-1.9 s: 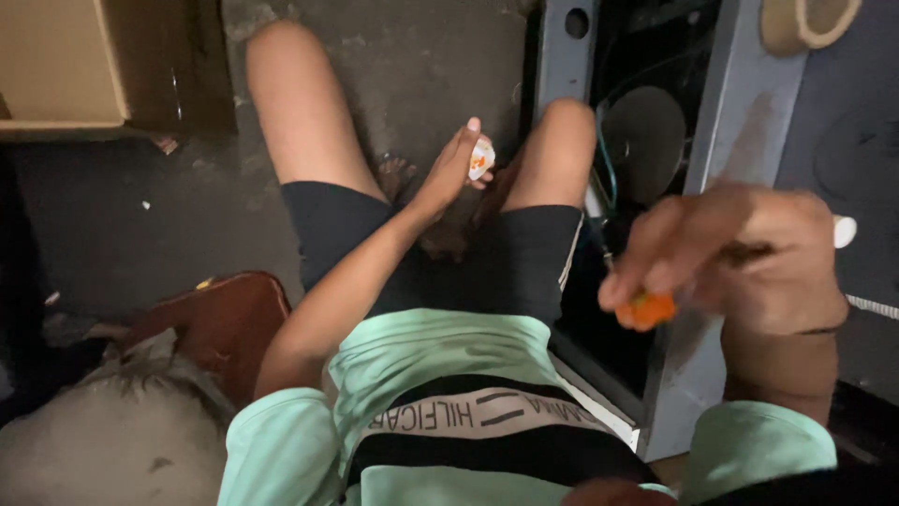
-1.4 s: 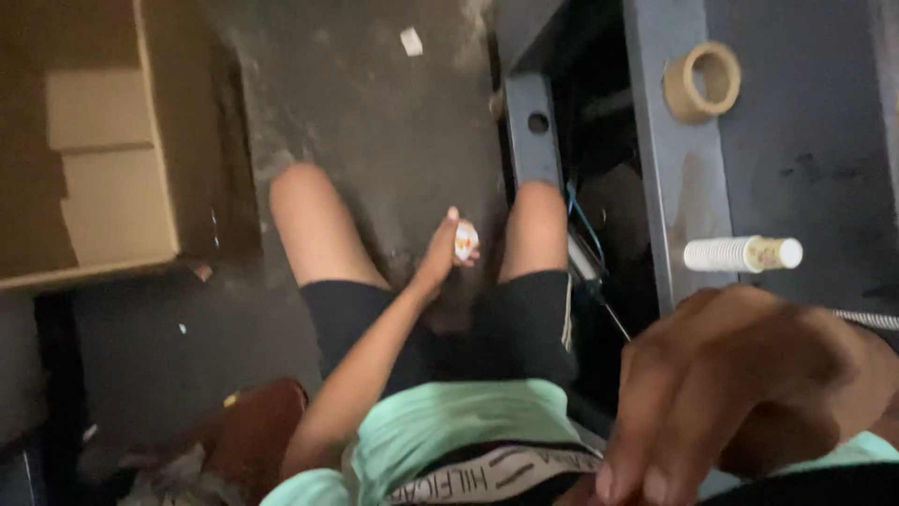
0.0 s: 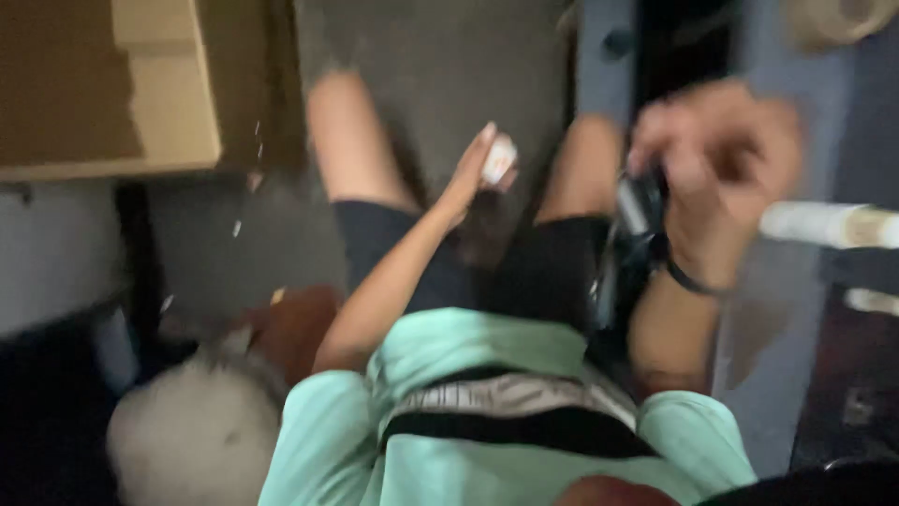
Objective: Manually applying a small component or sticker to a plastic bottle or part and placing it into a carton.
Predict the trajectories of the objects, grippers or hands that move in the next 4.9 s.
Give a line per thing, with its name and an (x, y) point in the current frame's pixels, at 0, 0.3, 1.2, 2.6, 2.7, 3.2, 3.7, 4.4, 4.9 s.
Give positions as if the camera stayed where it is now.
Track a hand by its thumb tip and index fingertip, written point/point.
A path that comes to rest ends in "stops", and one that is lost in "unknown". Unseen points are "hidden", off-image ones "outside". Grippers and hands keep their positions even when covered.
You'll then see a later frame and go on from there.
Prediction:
small white paper sweet wrapper: (497, 160) (498, 156) (544, 169) (511, 144) (503, 143) (485, 155) (476, 128) (478, 136) (479, 150)
small orange sweet crumb: (497, 164) (501, 156) hidden (545, 183) (546, 182) (579, 177) hidden hidden hidden
left hand: (486, 133)/(506, 148) (483, 130)/(508, 139) (543, 189)/(544, 149) (510, 154)/(503, 126) (496, 147)/(498, 125) (476, 150)/(489, 133) (472, 118)/(484, 111) (468, 134)/(480, 121) (468, 142)/(476, 124)
right hand: (673, 164)/(675, 145) (522, 148)/(528, 138) (545, 127)/(530, 125) (560, 138)/(529, 122) (564, 139)/(536, 122) (615, 130)/(594, 110) outside/(828, 213) (481, 154)/(483, 138) (477, 161)/(485, 152)

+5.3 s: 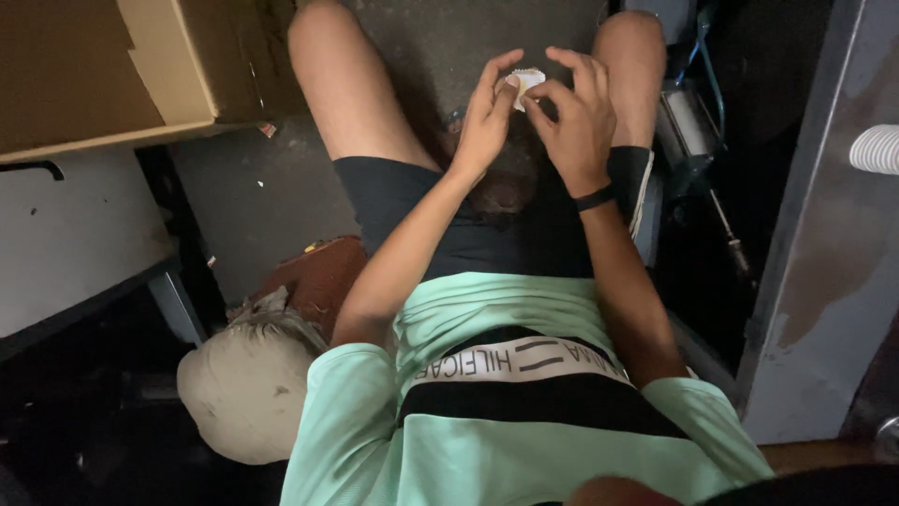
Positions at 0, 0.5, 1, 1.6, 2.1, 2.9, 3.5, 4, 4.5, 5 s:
small white paper sweet wrapper: (525, 87) (514, 91) (534, 97) (602, 120) (631, 145) (649, 142) (624, 130) (616, 104) (609, 109) (614, 101)
left hand: (514, 80)/(521, 53) (504, 81)/(518, 60) (517, 95)/(538, 68) (582, 108)/(589, 104) (631, 138)/(624, 125) (653, 147)/(651, 139) (608, 125)/(609, 120) (603, 102)/(610, 96) (602, 111)/(612, 101) (606, 110)/(615, 92)
right hand: (528, 99)/(538, 96) (694, 272)/(680, 244) (540, 118)/(585, 50) (605, 134)/(615, 111) (637, 160)/(642, 150) (662, 158)/(655, 141) (641, 152)/(640, 136) (633, 112)/(629, 95) (609, 116)/(608, 108) (655, 118)/(631, 82)

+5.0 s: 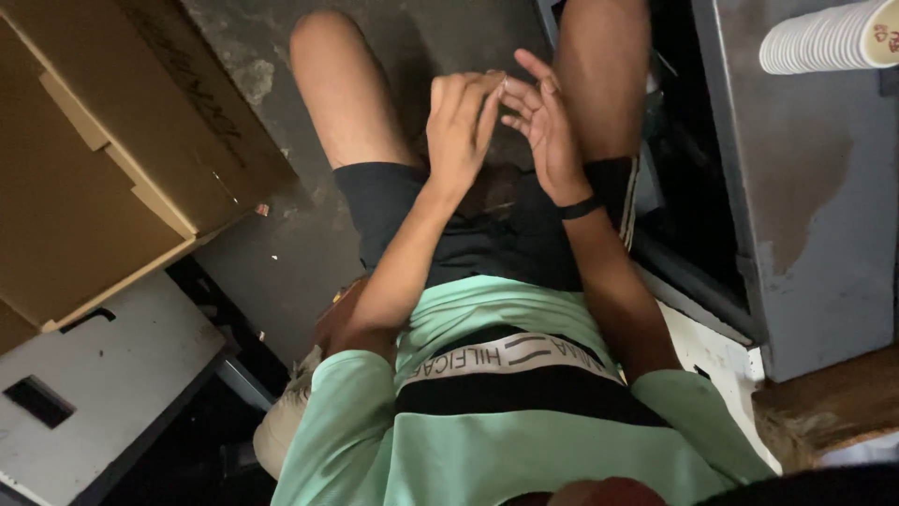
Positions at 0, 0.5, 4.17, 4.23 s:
small white paper sweet wrapper: (501, 83) (484, 76) hidden hidden
left hand: (498, 93)/(498, 75) (472, 82)/(470, 69) (537, 115)/(531, 112) (537, 116)/(532, 112)
right hand: (550, 85)/(522, 56) (568, 77)/(526, 46) outside outside

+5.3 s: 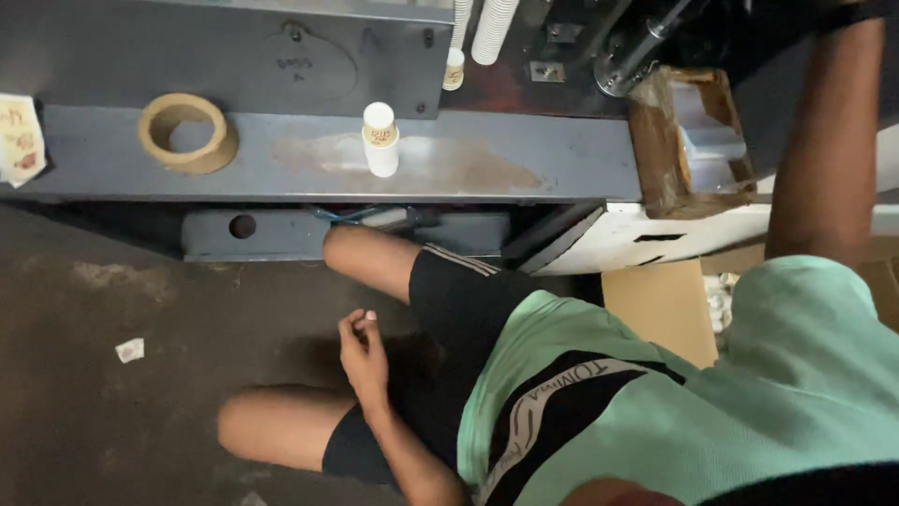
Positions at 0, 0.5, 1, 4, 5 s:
left hand: (370, 313)/(363, 312) (376, 319)/(367, 318) (387, 321)/(375, 320) (394, 336)/(371, 338) (396, 341)/(379, 340)

